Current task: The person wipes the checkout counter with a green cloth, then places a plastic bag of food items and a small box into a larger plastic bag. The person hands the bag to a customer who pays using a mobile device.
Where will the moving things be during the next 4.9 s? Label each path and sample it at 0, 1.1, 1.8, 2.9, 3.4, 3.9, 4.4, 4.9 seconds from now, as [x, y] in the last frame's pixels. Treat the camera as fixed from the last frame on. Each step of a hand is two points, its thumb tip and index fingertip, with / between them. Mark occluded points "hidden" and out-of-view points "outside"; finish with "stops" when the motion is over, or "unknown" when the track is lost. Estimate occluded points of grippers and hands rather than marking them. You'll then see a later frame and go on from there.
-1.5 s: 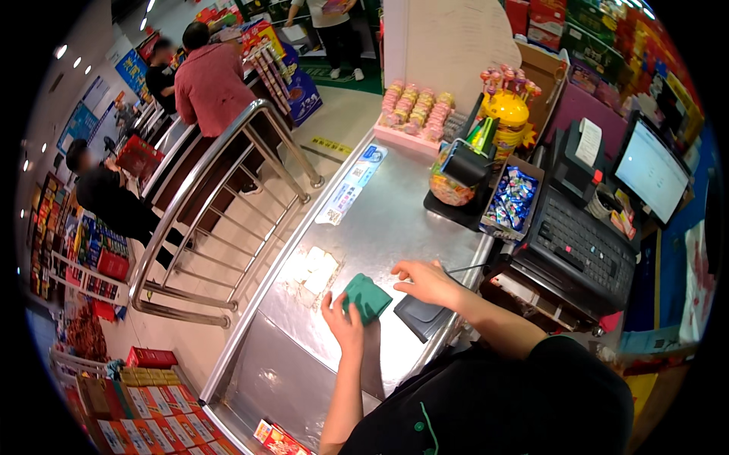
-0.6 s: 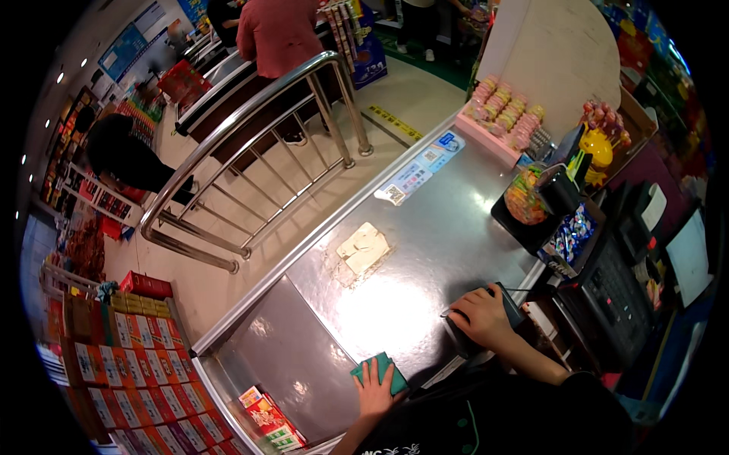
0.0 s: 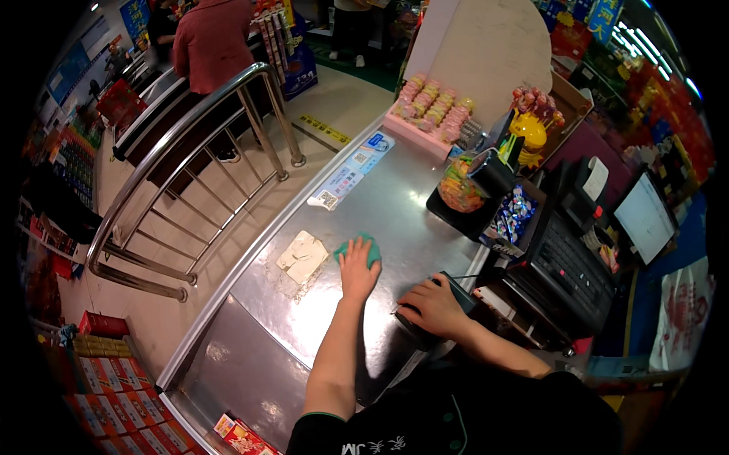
green cloth: [358, 250] [284, 310] [294, 312] [466, 256] [473, 255] stops
black corded barcode scanner: [435, 309] [424, 314] [432, 314] [435, 307] [434, 310] [430, 310] [421, 310] [419, 308]
clear bag of pale food: hidden hidden hidden [345, 62] [345, 62] [345, 62] [312, 218] [322, 214]
left hand: [378, 264]/[368, 241] [308, 322]/[290, 301] [291, 319]/[289, 309] [438, 307]/[440, 290] [413, 289]/[409, 277] [303, 253]/[271, 250] [341, 221]/[303, 208] [317, 201]/[307, 200]
right hand: [403, 311]/[404, 304] [405, 306]/[410, 299] [410, 317]/[408, 305] [480, 267]/[475, 260] [446, 295]/[442, 275] [445, 338]/[407, 308] [432, 327]/[396, 297] [423, 331]/[403, 291]

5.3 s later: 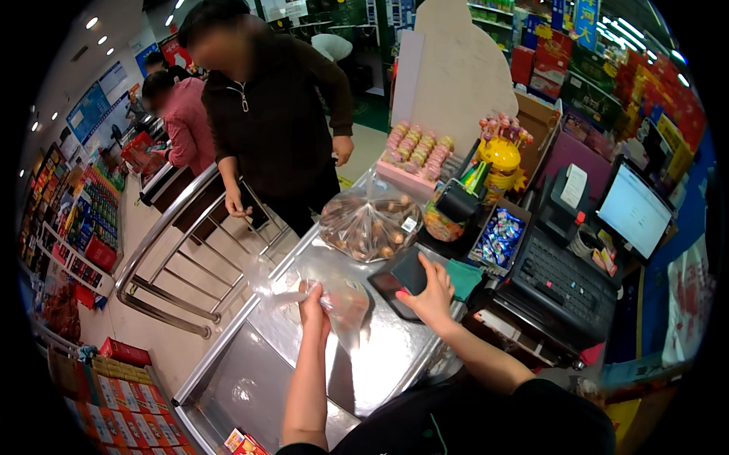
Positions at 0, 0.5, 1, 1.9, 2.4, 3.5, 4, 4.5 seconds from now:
black corded barcode scanner: [403, 282] [401, 281] [362, 282] [419, 287] [426, 291] [398, 280] [401, 330] [411, 346]
clear bag of brown round produce: [369, 223] [369, 223] [369, 223] [369, 223] [366, 229] [336, 268] [360, 263] [354, 262]
clear bag of pale food: [339, 307] [319, 317] [294, 323] [282, 292] [275, 300] stops
left hand: [319, 285]/[314, 277] [296, 315]/[290, 315] [282, 321]/[277, 324] [268, 296]/[247, 287] [367, 226]/[355, 225] [306, 259]/[318, 264] [326, 286]/[321, 277] [405, 322]/[399, 307]
right hand: [400, 295]/[422, 256] [396, 301]/[413, 261] [350, 308]/[367, 265] [410, 314]/[425, 274] [416, 321]/[430, 281] [384, 311]/[398, 268] [370, 364]/[344, 341] [452, 330]/[452, 306]

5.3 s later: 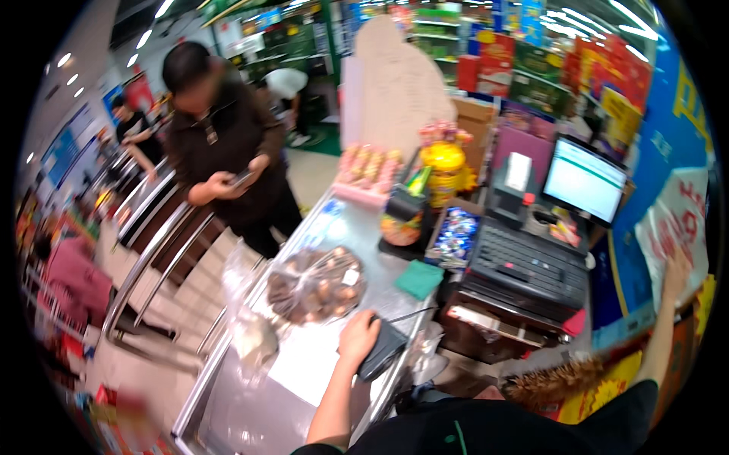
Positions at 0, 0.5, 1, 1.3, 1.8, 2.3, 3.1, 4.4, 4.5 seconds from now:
large plastic shopping bag with red print: [677, 233] [671, 221] [494, 292] [390, 327] [342, 312] [322, 335] [378, 258] [293, 328] [295, 331]
left hand: [377, 322]/[374, 316] [374, 323]/[369, 316] [378, 321]/[386, 306] [340, 321]/[349, 309] [328, 310]/[336, 301] [256, 360]/[269, 345] [342, 354]/[335, 345] [294, 364]/[279, 352] [276, 368]/[263, 356]
right hand: [673, 262]/[676, 251] [658, 250]/[660, 248] [409, 308]/[408, 303] [354, 355]/[345, 342] [373, 292]/[373, 309] [375, 296]/[363, 304] [366, 322]/[364, 317] [355, 293]/[353, 283] [361, 298]/[360, 291]

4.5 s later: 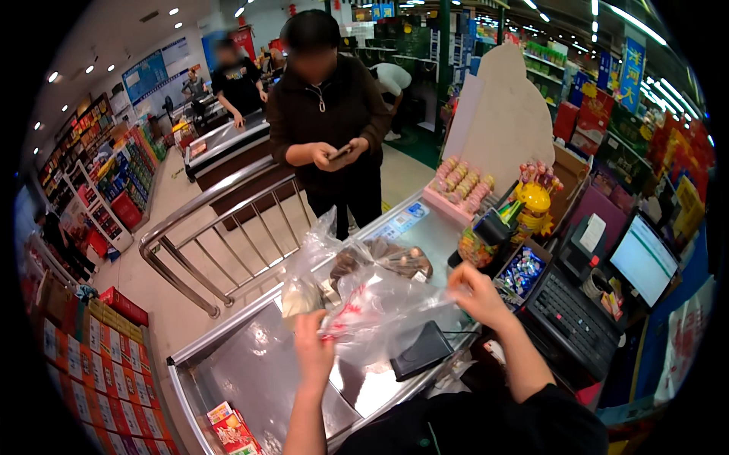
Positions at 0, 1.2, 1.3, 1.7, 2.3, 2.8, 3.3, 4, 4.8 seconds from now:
clear bag of brown round produce: [380, 265] [380, 265] [380, 265] [380, 265] [372, 273] [383, 275] [378, 245] [362, 298] [364, 297]
large plastic shopping bag with red print: [379, 305] [384, 318] [389, 322] [391, 316] [381, 297] [384, 284] [379, 245] [370, 287] [370, 290]
flat red and green printed pack: [232, 430] [232, 430] [232, 430] [232, 430] [232, 430] [232, 430] [232, 430] [232, 430] [218, 423]
left hand: [331, 333]/[325, 318] [324, 319]/[332, 313] [325, 308]/[333, 302] [320, 284]/[326, 284] [339, 263]/[342, 267] [352, 248]/[361, 255] [309, 250]/[323, 254] [274, 384]/[271, 383] [223, 433]/[225, 433]
right hand: [443, 299]/[444, 292] [440, 287]/[435, 293] [439, 278]/[436, 284] [426, 254]/[425, 258] [392, 243]/[390, 247] [382, 215]/[379, 223] [440, 158]/[433, 164] [410, 234]/[406, 236] [412, 239]/[409, 242]

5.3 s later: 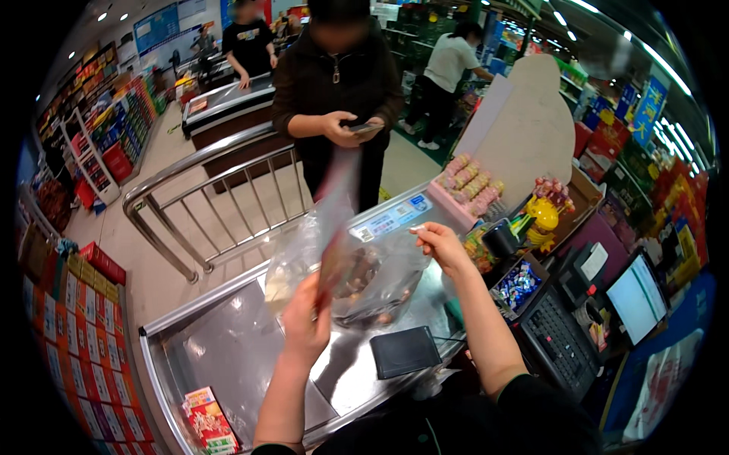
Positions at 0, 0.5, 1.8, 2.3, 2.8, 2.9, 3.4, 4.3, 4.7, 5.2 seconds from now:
clear bag of brown round produce: [367, 287] [368, 271] [364, 267] [379, 287] [375, 295] [376, 299] [379, 308] [366, 309] [352, 309] [342, 302]
clear bag of pale food: [286, 280] [286, 280] [305, 204] [381, 264] [372, 275] [368, 283] [390, 265] [375, 268] [360, 275] [345, 270]
large plastic shopping bag with red print: [374, 279] [375, 269] [372, 264] [375, 270] [366, 275] [366, 278] [370, 271] [373, 278] [350, 276] [342, 268]
flat red and green printed pack: [335, 245] [379, 272] [384, 258] [396, 253] [407, 249] [409, 248] [416, 251] [416, 274] [405, 277] [392, 273]
left hand: [324, 295]/[320, 276] [354, 291]/[360, 275] [297, 199]/[298, 205] [376, 236]/[370, 229] [302, 265]/[313, 272] [297, 252]/[307, 251] [296, 217]/[309, 219] [304, 207]/[319, 209] [294, 198]/[300, 201] [286, 198]/[289, 203]
right hand: [418, 231]/[412, 232] [404, 195]/[399, 199] [393, 198]/[385, 191] [389, 203]/[386, 205] [351, 238]/[341, 225] [340, 247]/[332, 235] [335, 287]/[334, 284] [321, 237]/[314, 215] [354, 353]/[345, 339] [351, 349]/[353, 341]

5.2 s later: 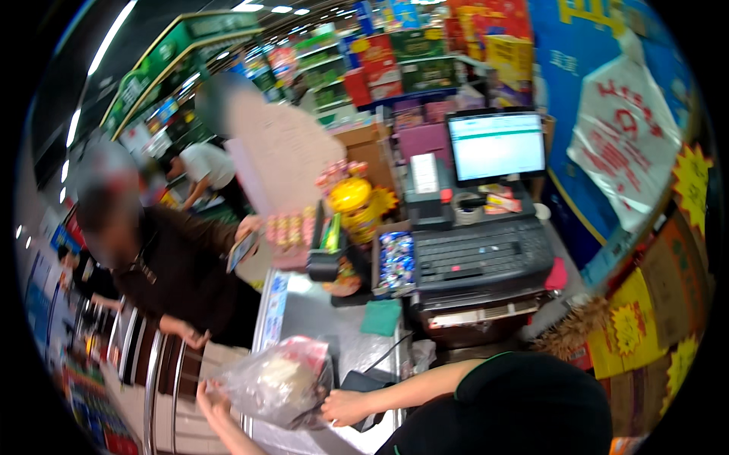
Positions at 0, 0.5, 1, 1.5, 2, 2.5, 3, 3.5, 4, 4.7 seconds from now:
clear bag of brown round produce: [293, 407] [293, 407] [294, 407] [301, 404] [301, 401] [295, 411] [275, 438] [275, 438] hidden hidden
left hand: [202, 380]/[206, 380] [210, 372]/[212, 374] [217, 376]/[218, 379] [216, 382]/[217, 381] [218, 382]/[220, 381] [217, 383]/[223, 380] [299, 388]/[286, 384] [372, 384]/[352, 373] [384, 396]/[373, 379] [332, 390]/[328, 384]
right hand: [337, 425]/[333, 419] [331, 424]/[333, 419] [324, 408]/[314, 403] [332, 210]/[321, 203] [331, 206]/[322, 198] [299, 367]/[287, 365] [347, 399]/[342, 396] [336, 404]/[336, 397] [332, 411]/[330, 404] [334, 391]/[331, 387]

